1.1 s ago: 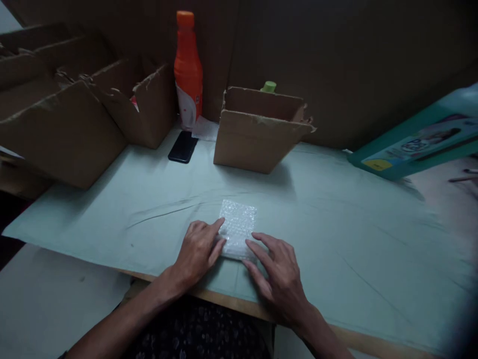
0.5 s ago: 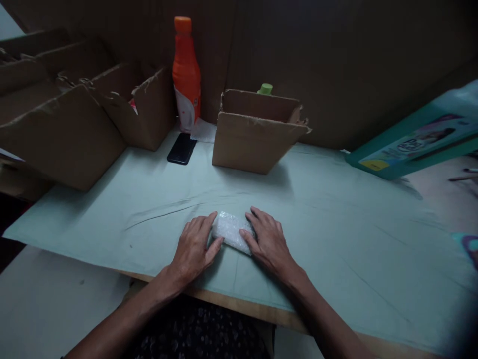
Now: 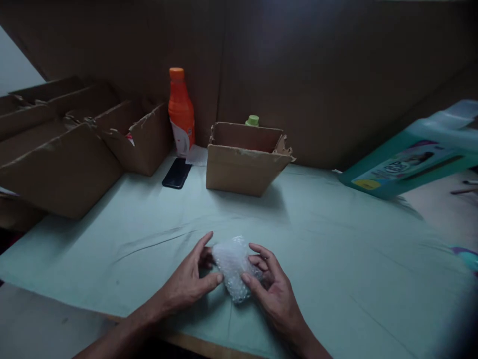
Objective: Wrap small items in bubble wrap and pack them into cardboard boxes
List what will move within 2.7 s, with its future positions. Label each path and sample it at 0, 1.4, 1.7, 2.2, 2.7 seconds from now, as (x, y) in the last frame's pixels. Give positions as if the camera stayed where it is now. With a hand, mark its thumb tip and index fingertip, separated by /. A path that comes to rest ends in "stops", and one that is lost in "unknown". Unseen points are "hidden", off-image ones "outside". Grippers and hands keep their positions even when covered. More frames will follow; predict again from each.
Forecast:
small bubble-wrapped item: (235, 266) (255, 201) (244, 211) (251, 210) (277, 216)
open cardboard box with red packets: (244, 162) (230, 225) (228, 221) (241, 220) (275, 227)
left hand: (222, 276)/(214, 236) (192, 238)/(206, 237) (196, 239)/(208, 235) (185, 243)/(168, 205) (228, 271)/(197, 213)
right hand: (243, 273)/(245, 250) (263, 200)/(270, 208) (247, 208)/(250, 215) (268, 244)/(272, 213) unknown

